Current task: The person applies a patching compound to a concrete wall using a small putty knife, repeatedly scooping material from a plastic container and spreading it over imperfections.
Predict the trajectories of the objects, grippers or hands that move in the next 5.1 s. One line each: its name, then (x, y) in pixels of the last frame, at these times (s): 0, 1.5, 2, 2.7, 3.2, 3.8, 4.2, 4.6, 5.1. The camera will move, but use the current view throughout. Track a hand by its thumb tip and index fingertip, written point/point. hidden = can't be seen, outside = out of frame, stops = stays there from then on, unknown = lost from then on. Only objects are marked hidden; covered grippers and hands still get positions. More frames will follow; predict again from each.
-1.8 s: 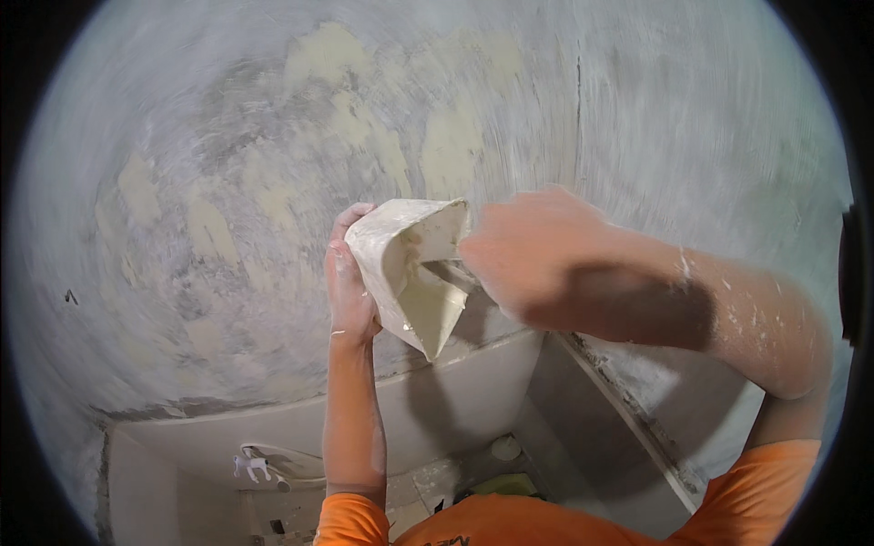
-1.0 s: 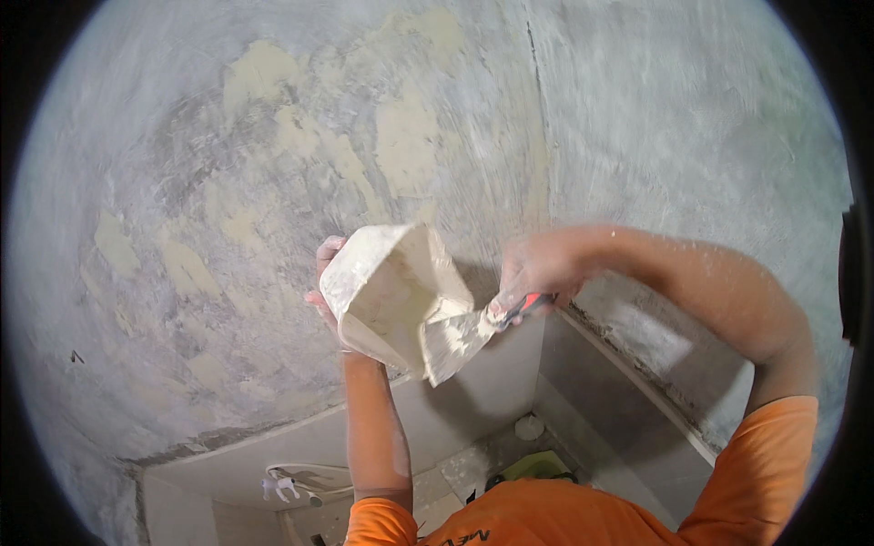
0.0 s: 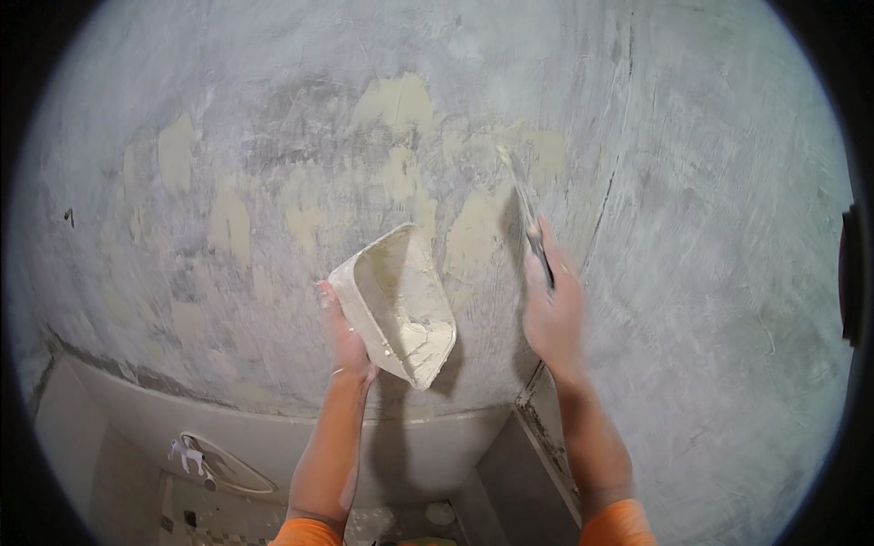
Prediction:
white plastic container: (396, 304) (379, 324) (364, 325) (365, 329) (368, 327) (359, 328) stops
putty knife with red and black handle: (527, 213) (480, 173) (467, 220) (486, 207) (539, 117) (521, 204) (516, 188) (539, 195) (526, 286)
left hand: (317, 283)/(362, 267) (303, 310)/(341, 286) (294, 316)/(326, 289) (293, 324)/(325, 298) (295, 317)/(329, 292) (288, 321)/(319, 293) (288, 321)/(319, 295) (296, 318)/(329, 294) (296, 319)/(321, 293)
right hand: (531, 259)/(542, 217) (499, 222)/(496, 181) (479, 273)/(481, 230) (484, 263)/(497, 222) (540, 157)/(547, 131) (534, 249)/(539, 211) (507, 231)/(521, 207) (553, 233)/(553, 197) (533, 325)/(537, 287)

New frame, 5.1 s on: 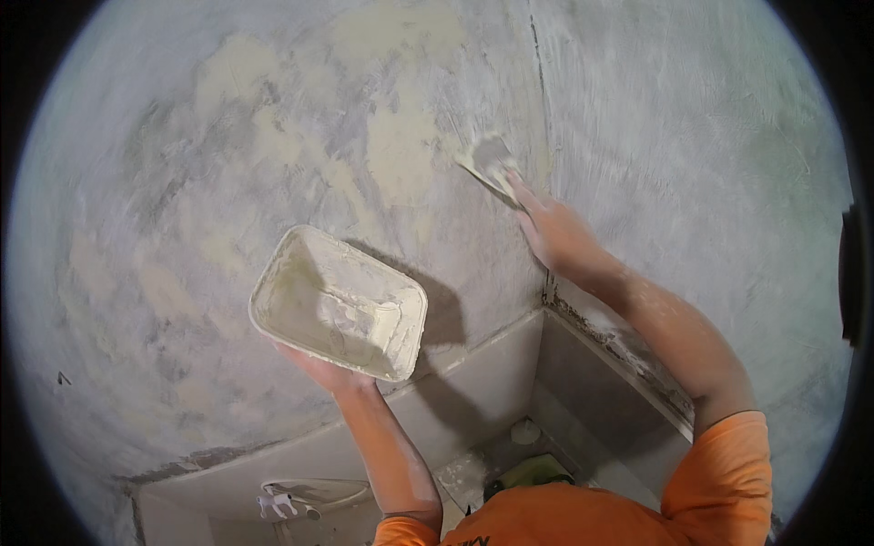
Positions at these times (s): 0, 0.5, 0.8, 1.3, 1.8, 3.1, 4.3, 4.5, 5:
white plastic container: (339, 304) (351, 302) (354, 301) (355, 304) (368, 301) (359, 303) (370, 301) (355, 311) (346, 297)
putty knife with red and black handle: (500, 176) outside (461, 113) (455, 95) (517, 176) (417, 94) (424, 81) (533, 196) (377, 73)
left hand: (269, 335)/(286, 292) (269, 328)/(297, 279) (272, 330)/(299, 280) (273, 335)/(303, 288) (286, 326)/(319, 281) (277, 325)/(312, 285) (281, 308)/(322, 273) (271, 322)/(307, 290) (243, 314)/(289, 266)
right hand: (529, 217)/(513, 172) (438, 30)/outside (489, 159)/(473, 107) (510, 114)/(466, 69) (540, 212)/(530, 172) (472, 122)/(431, 83) (470, 122)/(439, 78) (554, 229)/(541, 198) (442, 104)/(401, 67)

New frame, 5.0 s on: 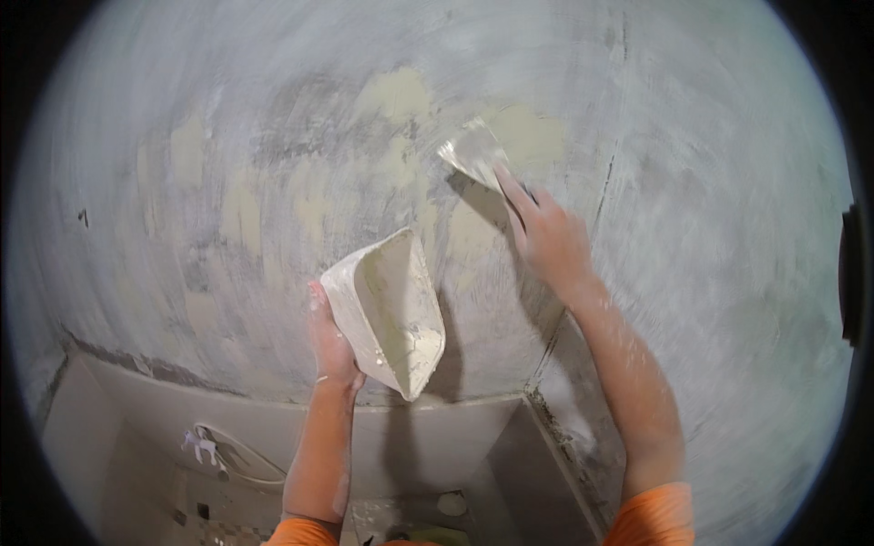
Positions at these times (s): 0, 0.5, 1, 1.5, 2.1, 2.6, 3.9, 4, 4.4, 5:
white plastic container: (386, 311) (360, 311) (372, 248) (405, 314) (371, 447) (376, 450) outside outside outside outside
putty knife with red and black handle: (486, 165) (609, 192) (566, 268) (633, 206) (540, 397) (518, 384) outside outside outside outside
left hand: (307, 282)/(353, 266) (282, 290)/(326, 267) (278, 213)/(332, 193) (320, 280)/(370, 260) (310, 439)/(336, 415) (321, 438)/(344, 418) outside outside unknown
right hand: (518, 210)/(504, 170) (630, 214)/(622, 199) (559, 314)/(568, 284) (639, 246)/(640, 223) (549, 411)/(548, 399) (519, 406)/(520, 395) outside outside outside outside/(212, 540)

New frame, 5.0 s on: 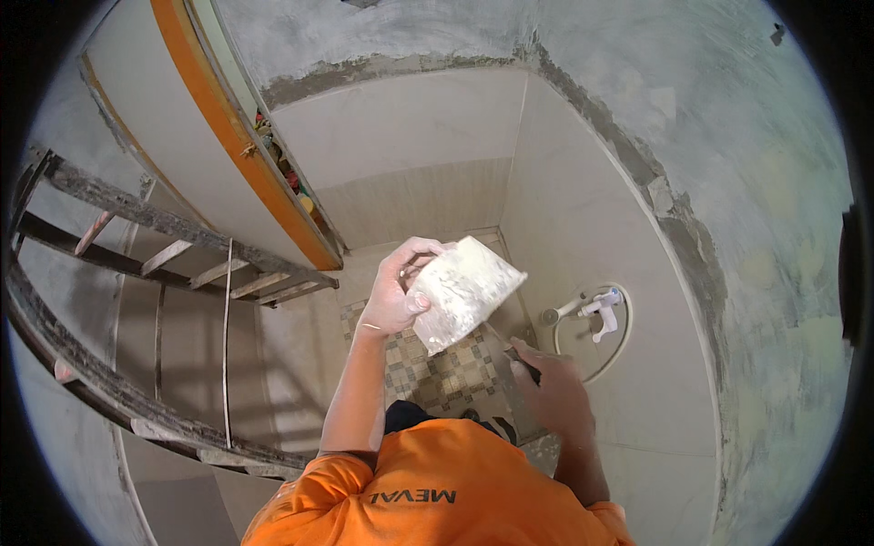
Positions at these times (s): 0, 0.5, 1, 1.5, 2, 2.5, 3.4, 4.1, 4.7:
white plastic container: (463, 292) (427, 197) (428, 177) (476, 133) (507, 107) (528, 91) (539, 101) (523, 109) (512, 88)
putty knife with red and black handle: (511, 352) (436, 240) (450, 211) (477, 178) (519, 141) (511, 105) (538, 142) (485, 101) (495, 92)
left hand: (432, 305)/(442, 251) (409, 189)/(423, 170) (405, 152)/(426, 157) (456, 117)/(465, 121) (480, 82)/(509, 92) (508, 64)/(540, 79) (520, 71)/(543, 93) (506, 77)/(533, 103) (496, 60)/(532, 84)
right hand: (519, 368)/(517, 345) (448, 249)/(441, 251) (463, 214)/(454, 213) (475, 193)/(488, 182) (518, 154)/(525, 149) (496, 123)/(513, 108) (526, 152)/(520, 148) (476, 109)/(495, 105) (475, 106)/(493, 99)

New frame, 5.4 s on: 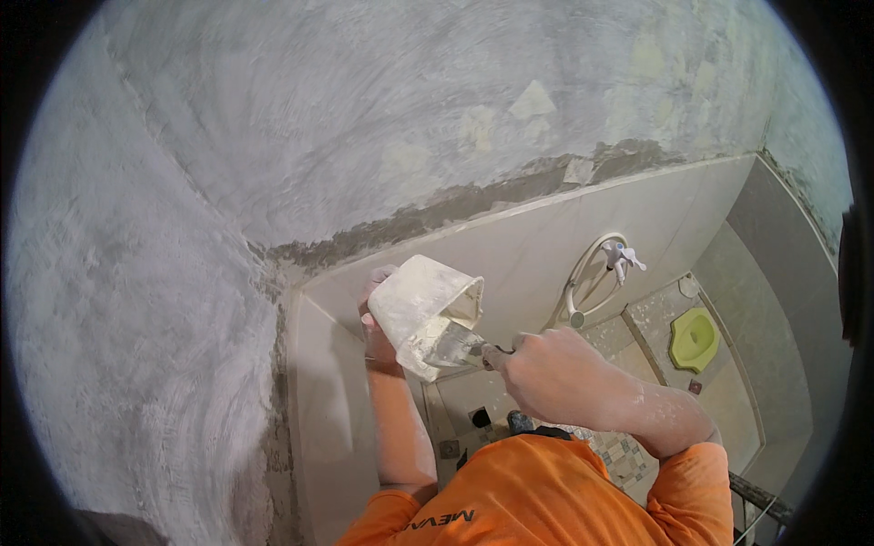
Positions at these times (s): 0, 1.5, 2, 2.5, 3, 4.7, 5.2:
white plastic container: (425, 314) (424, 254) (459, 232) (478, 213) (461, 225) (450, 263) (440, 263)
putty knife with red and black handle: (471, 351) (608, 111) (585, 140) (566, 190) (560, 181) (573, 217) (563, 171)
left hand: (357, 317)/(397, 276) (373, 254)/(390, 230) (407, 231)/(424, 208) (429, 207)/(442, 192) (413, 222)/(423, 202) (396, 268)/(406, 256) (395, 268)/(408, 243)
right hand: (521, 380)/(507, 357) (605, 140)/(618, 121) (593, 177)/(600, 145) (566, 225)/(572, 191) (556, 220)/(566, 181) (581, 240)/(582, 218) (563, 193)/(579, 165)

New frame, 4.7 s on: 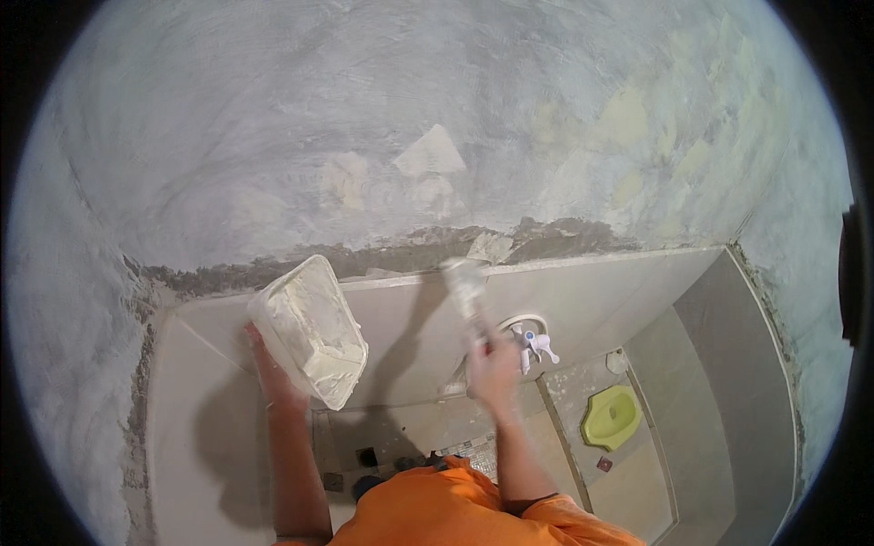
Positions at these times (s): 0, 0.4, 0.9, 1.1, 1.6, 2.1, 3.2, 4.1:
white plastic container: (309, 329) (292, 330) (343, 311) (342, 318) (318, 339) (263, 366) (237, 380) (252, 367)
putty knife with red and black handle: (471, 303) (471, 246) (463, 336) (442, 349) (382, 343) (343, 369) (349, 398) (334, 415)
left hand: (242, 327)/(267, 307) (237, 330)/(265, 298) (278, 308)/(311, 284) (278, 318)/(301, 299) (260, 342)/(282, 326) (204, 380)/(223, 356) (182, 409)/(205, 360) (206, 395)/(221, 345)
right hand: (473, 334)/(483, 306) (462, 275)/(494, 242) (474, 361)/(449, 337) (455, 360)/(426, 347) (393, 361)/(375, 345) (349, 382)/(339, 365) (394, 423)/(367, 384) (369, 430)/(348, 404)

